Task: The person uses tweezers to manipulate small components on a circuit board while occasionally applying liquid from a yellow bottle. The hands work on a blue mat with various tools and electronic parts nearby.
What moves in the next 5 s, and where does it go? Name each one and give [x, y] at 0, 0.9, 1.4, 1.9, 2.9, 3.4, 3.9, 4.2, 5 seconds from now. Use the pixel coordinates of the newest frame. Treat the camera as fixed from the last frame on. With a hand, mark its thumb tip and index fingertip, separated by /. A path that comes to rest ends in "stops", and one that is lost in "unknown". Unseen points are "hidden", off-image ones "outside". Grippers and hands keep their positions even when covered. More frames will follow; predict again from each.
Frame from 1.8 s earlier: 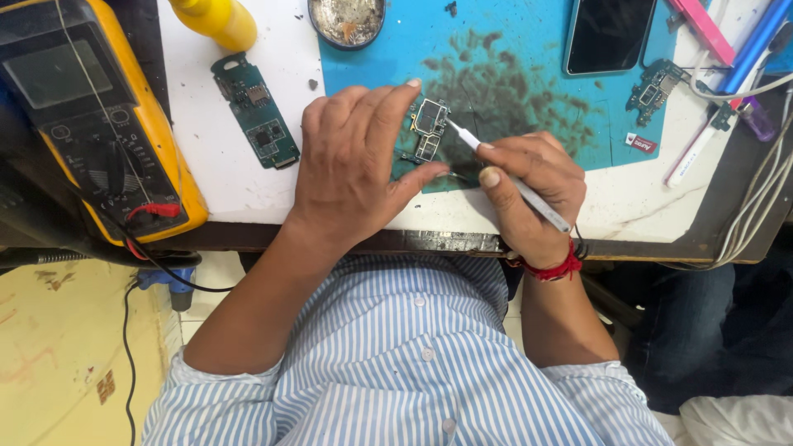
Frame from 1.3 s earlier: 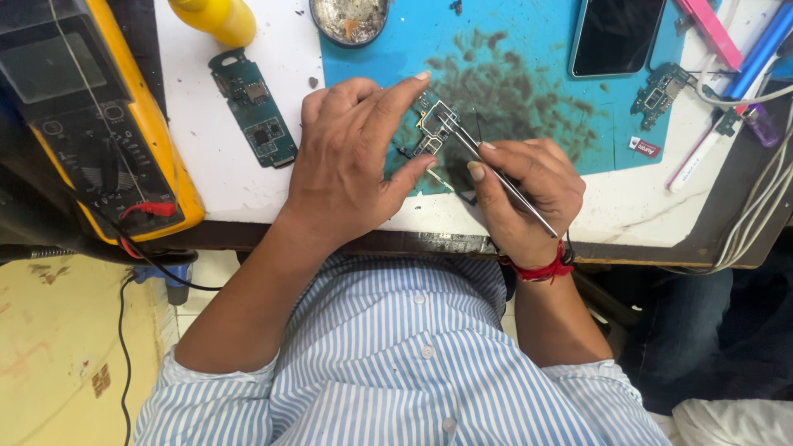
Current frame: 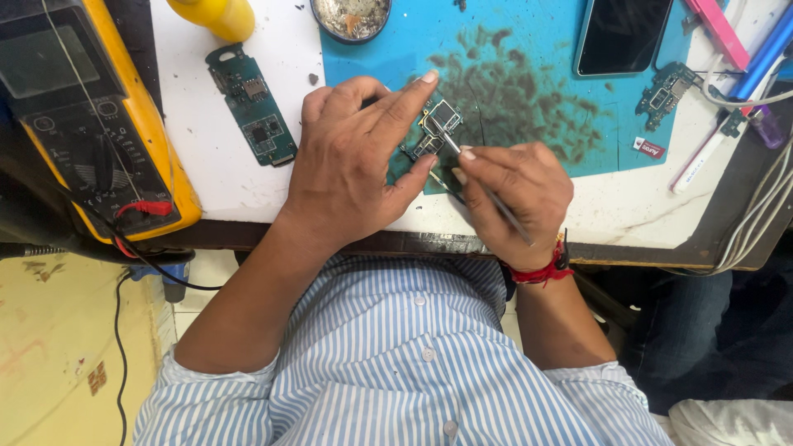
metal tweezers: [482, 182] [476, 191] [475, 194] [477, 192] [486, 180] [476, 183] [470, 182] [471, 195] [475, 202]
right hand: [465, 172]/[467, 156] [458, 178]/[458, 158] [457, 180]/[457, 161] [457, 180]/[456, 163] [465, 165]/[469, 149] [458, 171]/[461, 152] [456, 175]/[456, 153] [455, 185]/[454, 163] [459, 189]/[460, 177]

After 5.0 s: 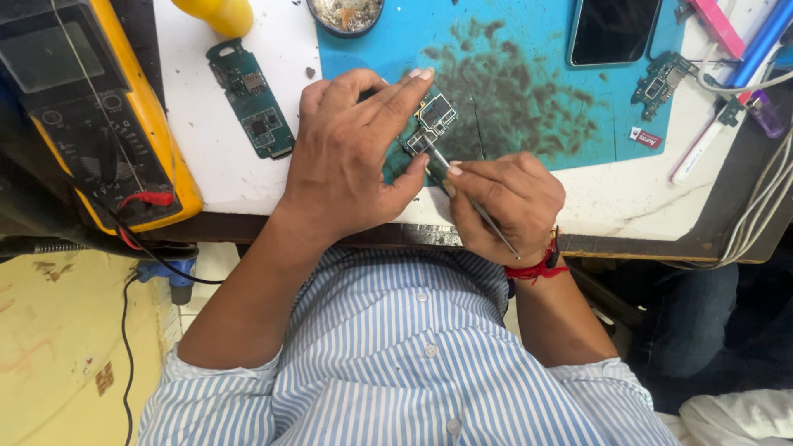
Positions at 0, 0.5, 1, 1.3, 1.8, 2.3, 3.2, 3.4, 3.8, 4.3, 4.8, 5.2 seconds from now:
metal tweezers: [471, 195] [496, 181] [488, 189] [485, 197] [476, 194] [465, 197] [465, 198] [465, 196] [471, 200] [465, 197] [459, 200] [458, 199]
phone circuit board with long thin arm: [425, 134] [423, 131] [426, 126] [429, 127] [432, 124] stops
left hand: [420, 158]/[423, 69] [429, 158]/[416, 74] [426, 160]/[409, 76] [433, 166]/[410, 81] [429, 162]/[415, 91] [429, 162]/[416, 106] [429, 163]/[415, 106] [426, 163]/[415, 105] [422, 162]/[420, 127] [427, 164]/[423, 129] [433, 164]/[416, 101] [432, 162]/[416, 103]
right hand: [455, 182]/[456, 170] [473, 167]/[476, 156] [462, 181]/[473, 165] [463, 187]/[469, 173] [465, 192]/[467, 176] [456, 193]/[453, 180] [456, 194]/[453, 180] [456, 196]/[454, 181] [462, 196]/[463, 182] [456, 194]/[457, 178] [450, 196]/[450, 181] [447, 195]/[445, 179]

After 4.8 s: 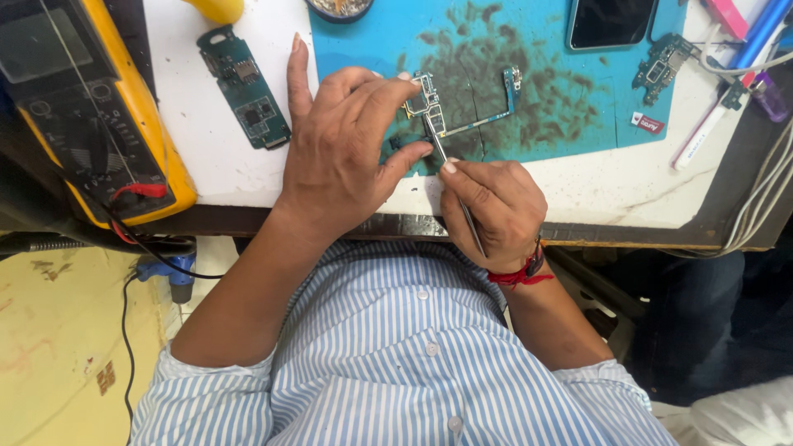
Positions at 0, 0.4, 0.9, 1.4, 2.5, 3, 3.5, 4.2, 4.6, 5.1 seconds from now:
metal tweezers: [457, 188] [456, 187] [456, 185] [462, 195] [462, 185] [457, 187] [473, 195] [470, 187] stops
left hand: [431, 152]/[412, 87] [430, 150]/[412, 89] [430, 151]/[412, 91] [431, 150]/[410, 89] [429, 148]/[409, 86] [429, 150]/[411, 88] [428, 150]/[409, 86] [429, 152]/[420, 108] [427, 147]/[419, 115] [258, 77]/[132, 34]
right hand: [448, 185]/[448, 168] [445, 184]/[443, 167] [448, 183]/[446, 169] [456, 186]/[454, 176] [453, 180]/[450, 164] [449, 184]/[446, 166] [461, 183]/[461, 173] [461, 179]/[461, 166] stops

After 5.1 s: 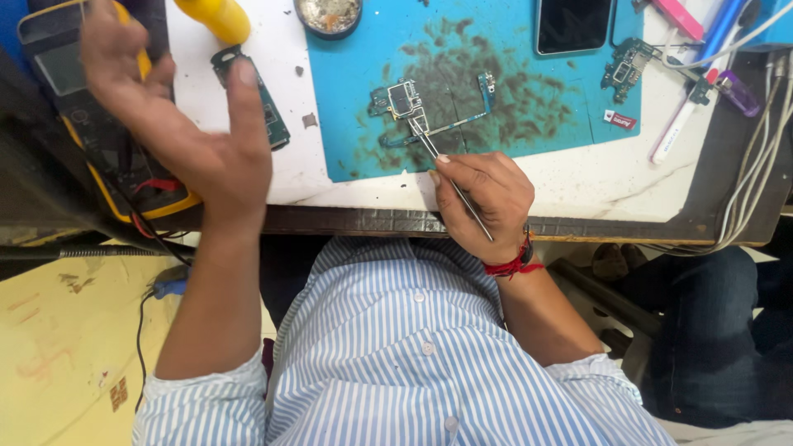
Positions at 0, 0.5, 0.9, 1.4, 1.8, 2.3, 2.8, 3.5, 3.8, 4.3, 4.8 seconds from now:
yellow squeeze bottle: [217, 15] [220, 12] [317, 78] [326, 79] [334, 81] [341, 79] [345, 77] [350, 77] [258, 37] [205, 35] [205, 35]
left hand: [250, 82]/[139, 44] [254, 12]/outside [287, 100]/[312, 66] [294, 91]/[312, 72] [307, 92]/[319, 76] [311, 90]/[325, 77] [316, 86]/[327, 74] [311, 86]/[334, 68] [269, 66]/[241, 11] [241, 73]/[141, 28] [400, 146]/[374, 54]
right hand: [441, 175]/[443, 161] [449, 172]/[451, 163] [449, 172]/[459, 153] [444, 173]/[449, 155] [444, 174]/[444, 162] [437, 173]/[435, 157] stops

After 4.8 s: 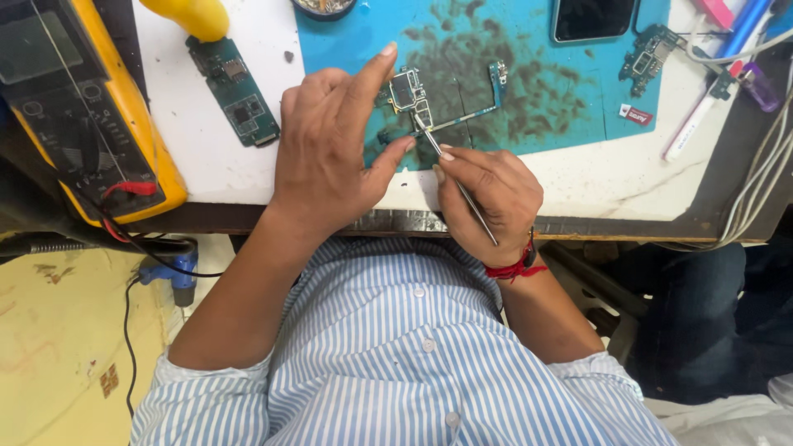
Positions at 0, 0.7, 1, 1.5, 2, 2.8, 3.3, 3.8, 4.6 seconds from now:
metal tweezers: [456, 180] [458, 177] [468, 184] [465, 179] [462, 177] [456, 178] [459, 180] [465, 188] [473, 187]
left hand: [411, 141]/[388, 44] [410, 143]/[389, 60] [410, 142]/[390, 64] [408, 142]/[408, 97] [410, 142]/[414, 109] [409, 145]/[402, 94] [408, 144]/[396, 101] stops
right hand: [445, 173]/[446, 158] [447, 169]/[451, 161] [453, 169]/[458, 164] [450, 164]/[453, 158] [445, 167]/[451, 157] [445, 170]/[447, 162] [443, 171]/[446, 163] [449, 175]/[451, 166] [457, 166]/[463, 161]

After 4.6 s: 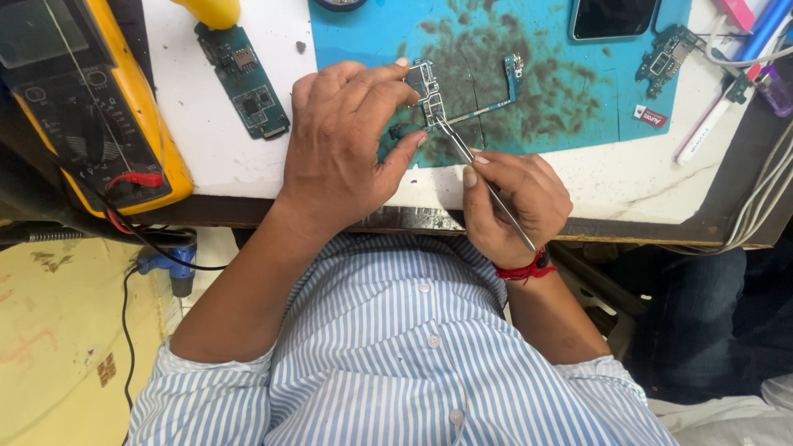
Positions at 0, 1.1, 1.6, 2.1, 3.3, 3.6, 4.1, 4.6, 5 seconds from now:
metal tweezers: [487, 185] [474, 188] [477, 188] [477, 186] [480, 170] [482, 173] [475, 170] [460, 177] [459, 176]
left hand: [420, 140]/[409, 99] [420, 140]/[407, 104] [421, 139]/[407, 106] [421, 139]/[405, 74] [442, 153]/[400, 79] [412, 143]/[408, 72] [426, 141]/[416, 69] [425, 139]/[420, 78] [425, 138]/[418, 79]
right hand: [471, 163]/[478, 158] [461, 174]/[463, 167] [463, 172]/[467, 166] [464, 171]/[468, 168] [465, 153]/[472, 145] [466, 155]/[473, 150] [459, 155]/[466, 147] [448, 167]/[452, 153] [450, 173]/[453, 156]

